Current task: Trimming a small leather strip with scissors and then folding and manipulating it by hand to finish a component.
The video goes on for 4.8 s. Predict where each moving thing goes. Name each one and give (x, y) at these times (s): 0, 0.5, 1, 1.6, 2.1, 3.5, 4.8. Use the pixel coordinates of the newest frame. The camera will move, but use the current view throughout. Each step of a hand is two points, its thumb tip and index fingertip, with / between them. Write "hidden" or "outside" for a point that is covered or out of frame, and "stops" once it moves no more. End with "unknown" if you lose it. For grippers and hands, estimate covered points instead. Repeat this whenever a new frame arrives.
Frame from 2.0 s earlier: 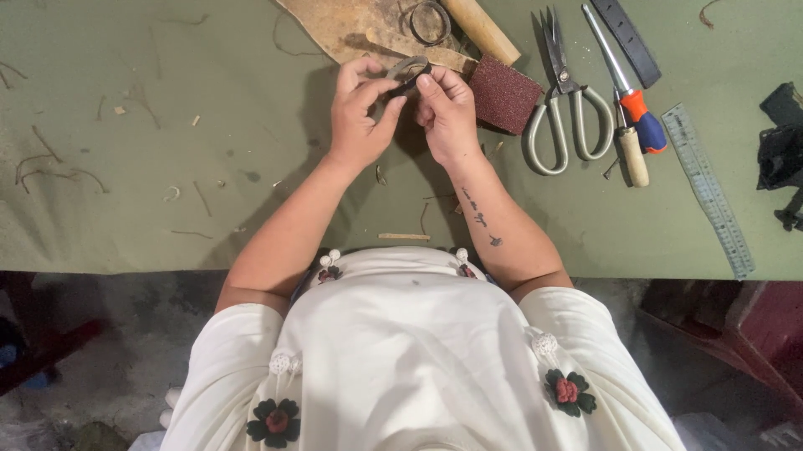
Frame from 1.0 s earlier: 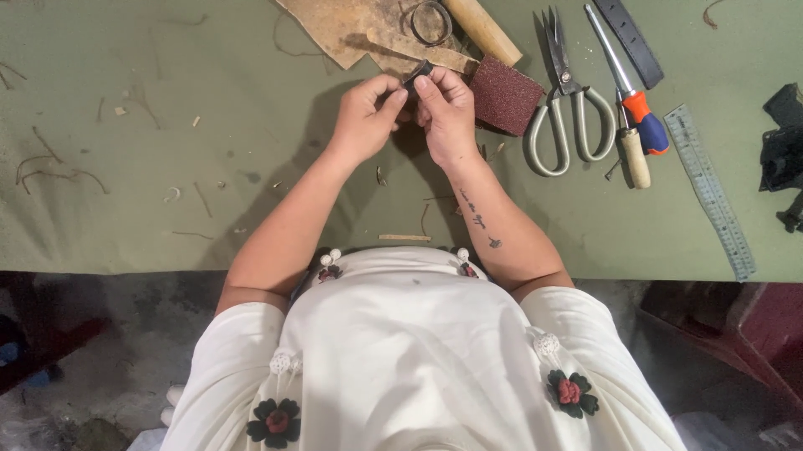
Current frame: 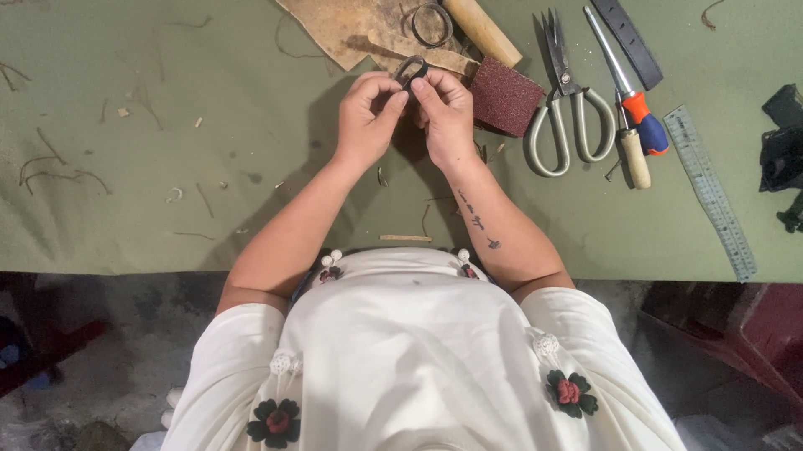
thin black leather strip: (412, 70) (384, 55) (405, 71) (398, 76) (410, 83) (360, 55) (360, 55)
needle with dark thread: hidden (402, 78) hidden hidden hidden (401, 56) (410, 91)
left hand: (403, 94)/(401, 93) (382, 76)/(378, 85) (394, 88)/(389, 98) (389, 92)/(382, 100) (398, 97)/(393, 101) (358, 76)/(350, 55) (404, 93)/(400, 109)
right hand: (416, 80)/(419, 88) (425, 78)/(412, 81) (407, 88)/(404, 80) (408, 86)/(405, 82) (410, 91)/(405, 92) (432, 72)/(425, 69) (428, 85)/(425, 89)

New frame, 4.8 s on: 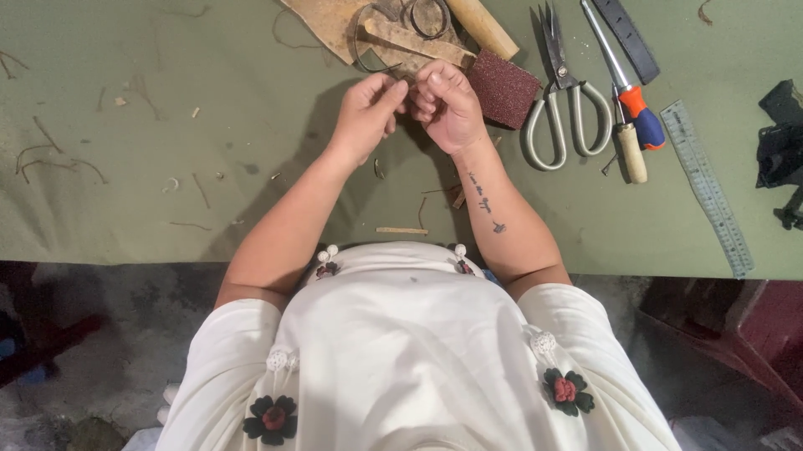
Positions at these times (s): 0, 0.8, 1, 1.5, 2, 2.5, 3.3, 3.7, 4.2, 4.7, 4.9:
needle with dark thread: (409, 83) (371, 89) (368, 91) (388, 85) (393, 88) (393, 89) (393, 90) (392, 89) (397, 82) (425, 77) (408, 117)
left hand: (402, 85)/(398, 101) (359, 59)/(362, 64) (356, 59)/(358, 63) (380, 90)/(380, 96) (389, 96)/(389, 103) (391, 96)/(390, 101) (393, 99)/(383, 99) (393, 95)/(391, 103) (384, 86)/(383, 96) (386, 93)/(381, 105) (391, 99)/(387, 110)
right hand: (427, 77)/(423, 81) (389, 119)/(385, 122) (382, 126)/(378, 129) (395, 89)/(391, 87) (399, 87)/(396, 75) (397, 85)/(395, 83) (396, 85)/(394, 89) (397, 86)/(394, 90) (409, 75)/(408, 86) (499, 60)/(495, 68) (541, 69)/(541, 74)

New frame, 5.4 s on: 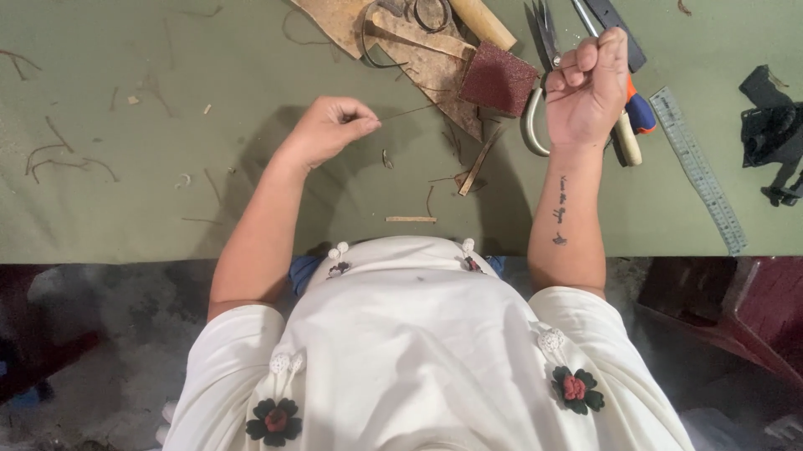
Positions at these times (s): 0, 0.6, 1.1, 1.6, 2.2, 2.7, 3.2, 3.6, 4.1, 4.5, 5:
thin black leather strip: (364, 43) (364, 43) (364, 43) (364, 43) (364, 43) (364, 43) (364, 43) (364, 43) (370, 33) (338, 26) (426, 67)
needle with dark thread: (423, 109) (409, 95) (446, 115) (433, 142) (437, 115) (429, 105) (421, 88) (415, 75) (409, 61) (399, 69) hidden
left hand: (376, 122)/(377, 127) (317, 111)/(317, 117) (384, 147)/(381, 76) (411, 146)/(417, 156) (380, 131)/(386, 139) (352, 127)/(356, 134) (218, 80)/(222, 77) (256, 62)/(226, 26) (385, 68)/(385, 62) (366, 55)/(367, 52) (423, 120)/(420, 125)
right hand: (608, 40)/(604, 50) (643, 39)/(640, 48) (479, 77)/(476, 96) (454, 102)/(451, 111) (567, 53)/(561, 59) (658, 29)/(650, 34) (680, 37)/(675, 44) (583, 33)/(581, 48) (423, 64)/(424, 73) (415, 74)/(411, 74) (469, 42)/(446, 66)

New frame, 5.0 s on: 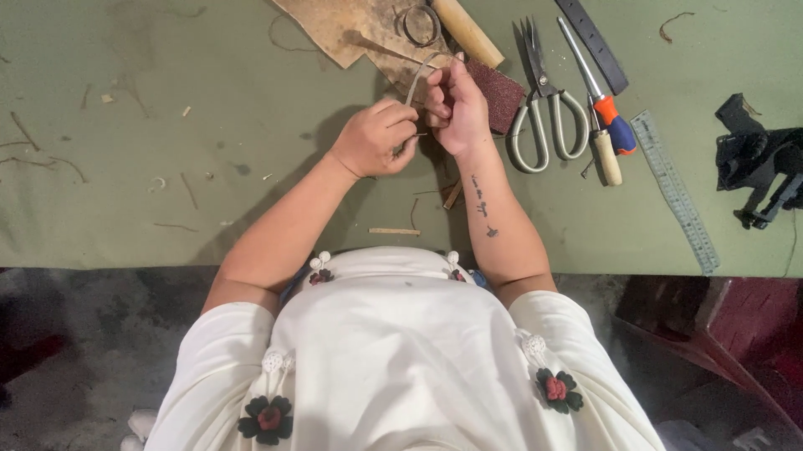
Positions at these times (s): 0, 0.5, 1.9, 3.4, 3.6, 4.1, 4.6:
thin black leather strip: (415, 79) (420, 78) (403, 72) (335, 32) (329, 31) (344, 35) (341, 32)
left hand: (411, 132)/(408, 136) (412, 137)/(409, 142) (396, 94)/(398, 88) (339, 48)/(341, 51) (333, 48)/(336, 52) (349, 54)/(349, 66) (343, 51)/(341, 64)
right hand: (459, 58)/(436, 79) (448, 62)/(442, 78) (408, 83)/(412, 87) outside/(412, 18) (373, 0)/(387, 24) outside/(484, 24) (517, 47)/(502, 66)

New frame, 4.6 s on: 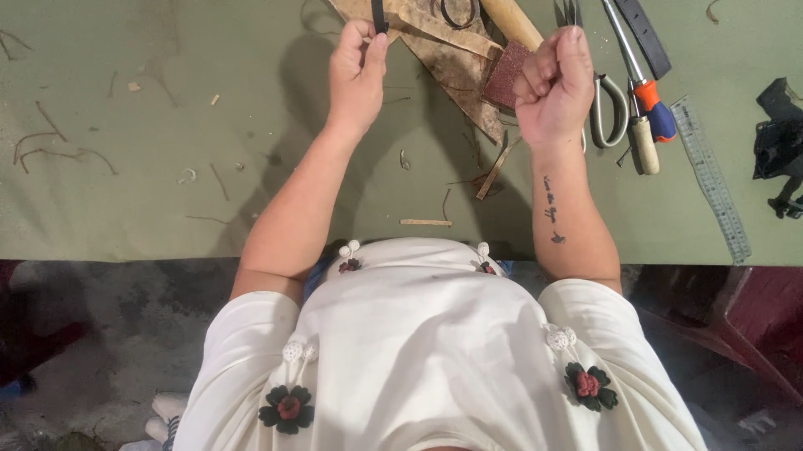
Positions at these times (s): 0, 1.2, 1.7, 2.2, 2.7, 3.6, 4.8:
thin black leather strip: (379, 16) (391, 17) (388, 16) (378, 14) (367, 14) (382, 14) (429, 59)
needle with dark thread: hidden hidden hidden (417, 83) (465, 91) hidden hidden
left hand: (381, 37)/(378, 51) (390, 44)/(387, 56) (388, 43)/(385, 51) (379, 38)/(377, 51) (368, 36)/(366, 51) (381, 38)/(377, 51) (425, 79)/(423, 81)
right hand: (571, 32)/(552, 52) (392, 95)/(392, 97) (405, 95)/(405, 101) (427, 96)/(427, 102) (566, 109)/(564, 104) (386, 95)/(384, 101) (441, 79)/(438, 74)

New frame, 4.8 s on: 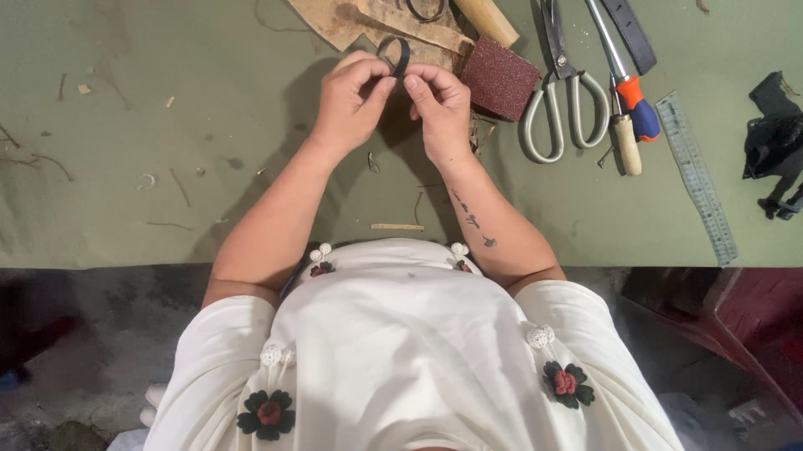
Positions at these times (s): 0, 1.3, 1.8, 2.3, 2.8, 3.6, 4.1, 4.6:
thin black leather strip: (394, 56) (409, 60) (403, 63) (409, 64) (406, 63) (403, 64) (403, 62) (409, 60)
needle with dark thread: hidden hidden (386, 64) (372, 130) (378, 110) (388, 73) (375, 76) hidden
left hand: (391, 79)/(389, 80) (406, 87)/(400, 61) (386, 75)/(387, 80) (348, 183)/(345, 188) (386, 87)/(386, 76) (381, 73)/(384, 80) (354, 71)/(357, 83) (383, 111)/(378, 107)
right hand: (408, 78)/(406, 72) (417, 76)/(421, 84) (408, 79)/(411, 83) (416, 77)/(418, 82) (414, 76)/(417, 83) (411, 77)/(411, 80) (413, 77)/(413, 78) (418, 73)/(423, 83)

